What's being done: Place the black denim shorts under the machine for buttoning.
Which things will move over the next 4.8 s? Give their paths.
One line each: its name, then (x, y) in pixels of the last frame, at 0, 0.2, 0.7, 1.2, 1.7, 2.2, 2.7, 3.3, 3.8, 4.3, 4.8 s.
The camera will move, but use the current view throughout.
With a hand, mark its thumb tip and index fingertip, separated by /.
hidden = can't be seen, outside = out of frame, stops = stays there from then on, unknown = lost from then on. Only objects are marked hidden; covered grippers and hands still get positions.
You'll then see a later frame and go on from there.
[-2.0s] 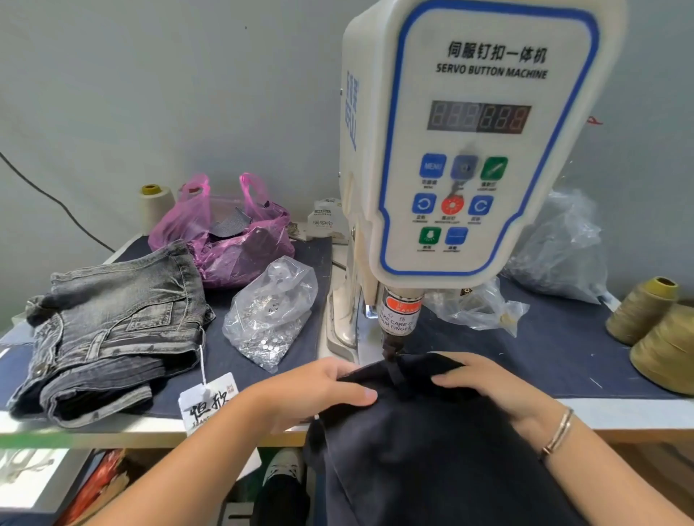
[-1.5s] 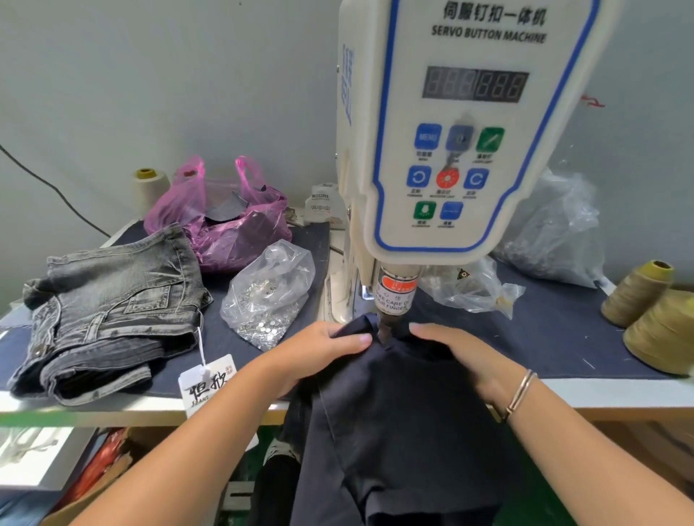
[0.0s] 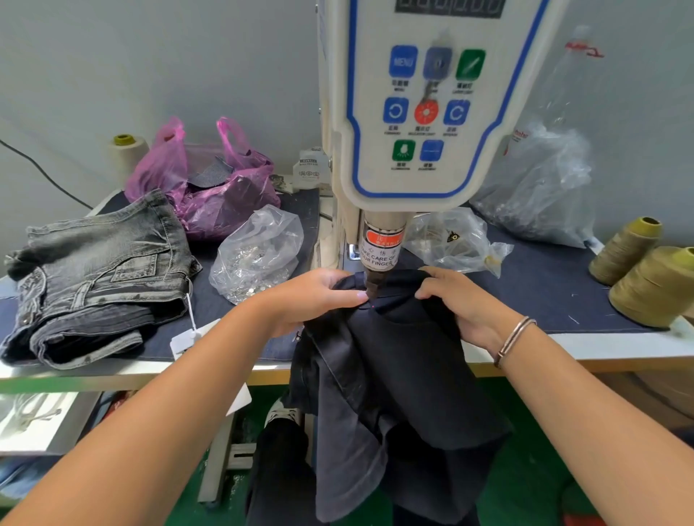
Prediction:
black denim shorts: (396, 390) (397, 390) (381, 394) (381, 394) (375, 394) (372, 395) (376, 395) (378, 398) (375, 395) stops
left hand: (367, 296)/(378, 290) (363, 290)/(374, 279) (369, 295)/(370, 297) (366, 294)/(372, 282) (373, 304)/(376, 289) (373, 301)/(376, 284) (364, 293)/(373, 288) (363, 294)/(361, 292) stops
right hand: (413, 299)/(395, 288) (389, 304)/(381, 312) (393, 318)/(379, 308) (384, 318)/(371, 303) (377, 320)/(387, 267) (383, 318)/(384, 285) (384, 318)/(384, 285) (385, 320)/(386, 294) (386, 323)/(393, 308) stops

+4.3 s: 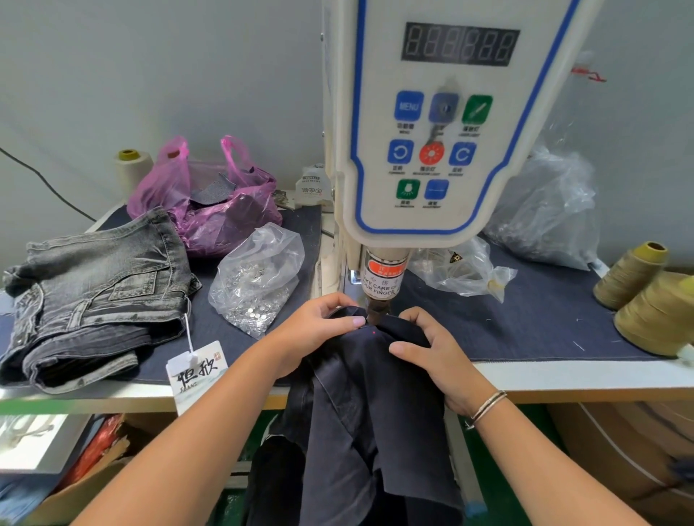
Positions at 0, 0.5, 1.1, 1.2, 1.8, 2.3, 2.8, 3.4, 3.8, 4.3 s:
black denim shorts: (374, 423) (373, 422) (376, 422) (377, 422) (369, 421) (370, 415) (355, 419) (245, 367) (210, 353) (158, 338)
left hand: (365, 321)/(363, 316) (364, 321)/(363, 316) (362, 322)/(366, 314) (362, 322)/(367, 313) (372, 326)/(376, 313) (364, 338)/(374, 325) (342, 348)/(343, 357) (246, 220)/(267, 213) (212, 125)/(249, 173) (135, 171)/(150, 174)
right hand: (388, 348)/(394, 334) (387, 347)/(394, 335) (389, 347)/(395, 333) (391, 344)/(394, 332) (397, 336)/(395, 336) (401, 322)/(379, 314) (368, 343)/(346, 356) (278, 335)/(265, 323) (252, 203)/(252, 202) (231, 228)/(280, 193)

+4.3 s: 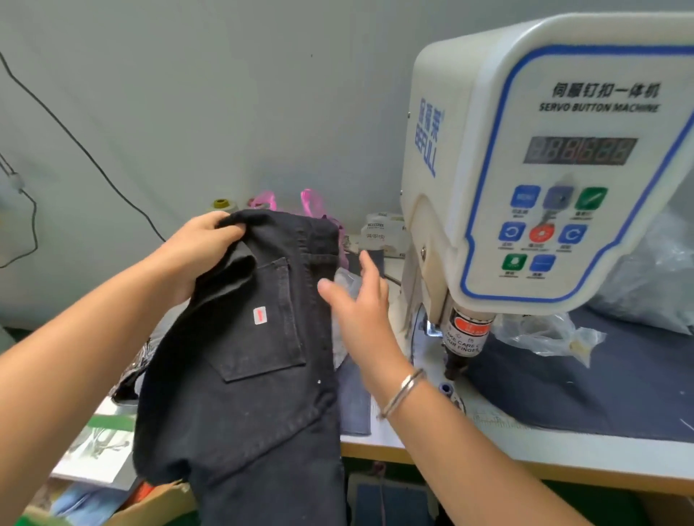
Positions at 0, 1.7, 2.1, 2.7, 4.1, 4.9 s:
black denim shorts: (249, 374) (219, 369) stops
left hand: (243, 226)/(255, 228) (343, 296)/(359, 297) (351, 330)/(366, 328) (352, 350)/(366, 347) stops
right hand: (320, 278)/(360, 246) (573, 343)/(557, 363) unknown

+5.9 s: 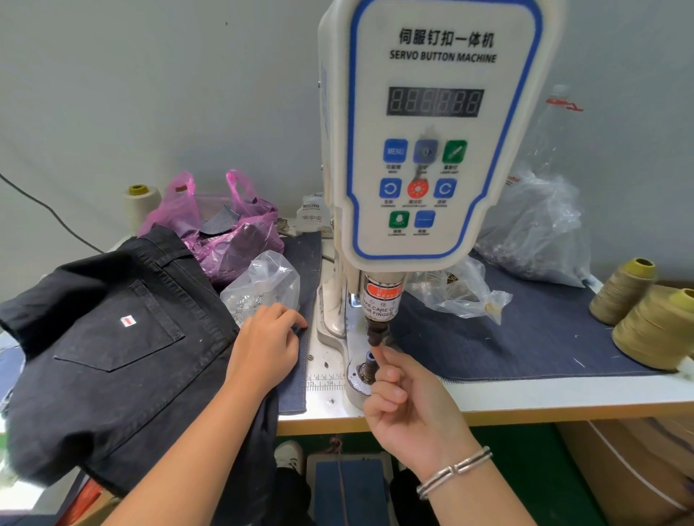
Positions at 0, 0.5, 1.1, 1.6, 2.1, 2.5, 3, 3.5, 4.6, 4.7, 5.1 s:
small silver rivet tack: hidden hidden hidden hidden hidden hidden (304, 310) (366, 337) (372, 351) stops
left hand: (285, 332)/(300, 327) (273, 314)/(275, 289) (259, 303)/(274, 306) (247, 303)/(259, 300) (247, 300)/(247, 314) (252, 298)/(247, 314) (301, 309)/(308, 310) (364, 339)/(371, 343) (373, 350)/(376, 351) (363, 343)/(370, 343) (233, 283)/(242, 271)
right hand: (380, 350)/(365, 350) (316, 383)/(302, 376) (278, 365)/(262, 356) (285, 362)/(268, 364) (285, 364)/(268, 364) (285, 363)/(268, 364) (293, 377)/(272, 374) (405, 349)/(390, 344) (413, 367)/(400, 360) (413, 367)/(400, 361) (371, 401)/(353, 408)

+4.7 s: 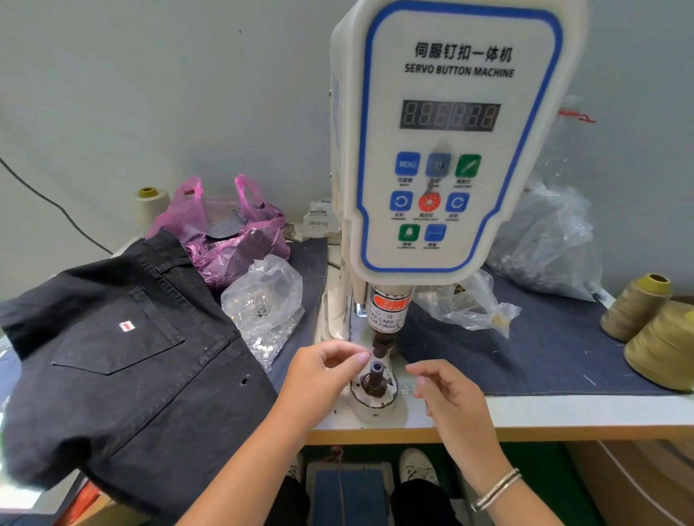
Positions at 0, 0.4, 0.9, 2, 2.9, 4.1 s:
black denim shorts: (136, 377) (136, 377) (149, 387) (351, 425) (334, 437) (368, 449)
left hand: (368, 353)/(375, 354) (238, 289)/(248, 276) (130, 288)/(97, 265) (263, 310)/(286, 300) (324, 369)/(325, 326) (342, 360)/(354, 312)
right hand: (418, 379)/(404, 373) (374, 414)/(357, 421) (237, 379)/(248, 345) (453, 413)/(431, 386) (369, 431)/(379, 379) (374, 401)/(371, 407)

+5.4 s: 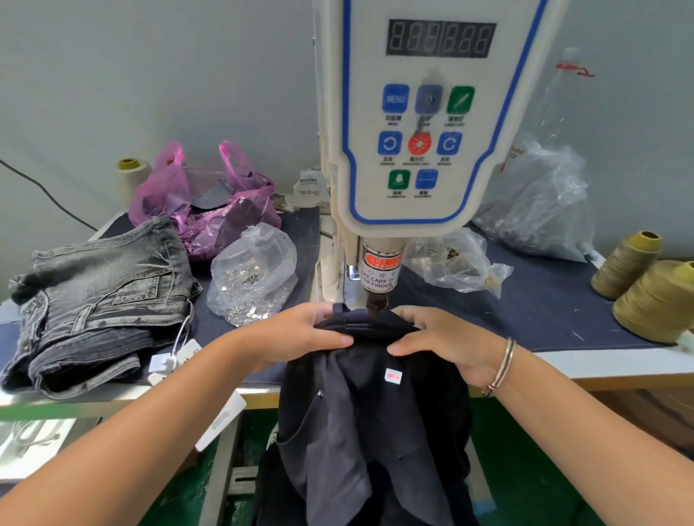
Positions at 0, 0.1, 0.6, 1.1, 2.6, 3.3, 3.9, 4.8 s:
black denim shorts: (374, 418) (374, 410) (376, 402) stops
left hand: (351, 341)/(366, 327) (352, 332)/(368, 319) (350, 339)/(363, 326) (362, 322)/(361, 332) (358, 332)/(365, 327) stops
right hand: (389, 353)/(372, 331) (390, 342)/(375, 327) (387, 321)/(370, 311) (382, 333)/(380, 340) (397, 330)/(380, 303) (397, 333)/(379, 303) (401, 331)/(379, 304) (404, 334)/(379, 306)

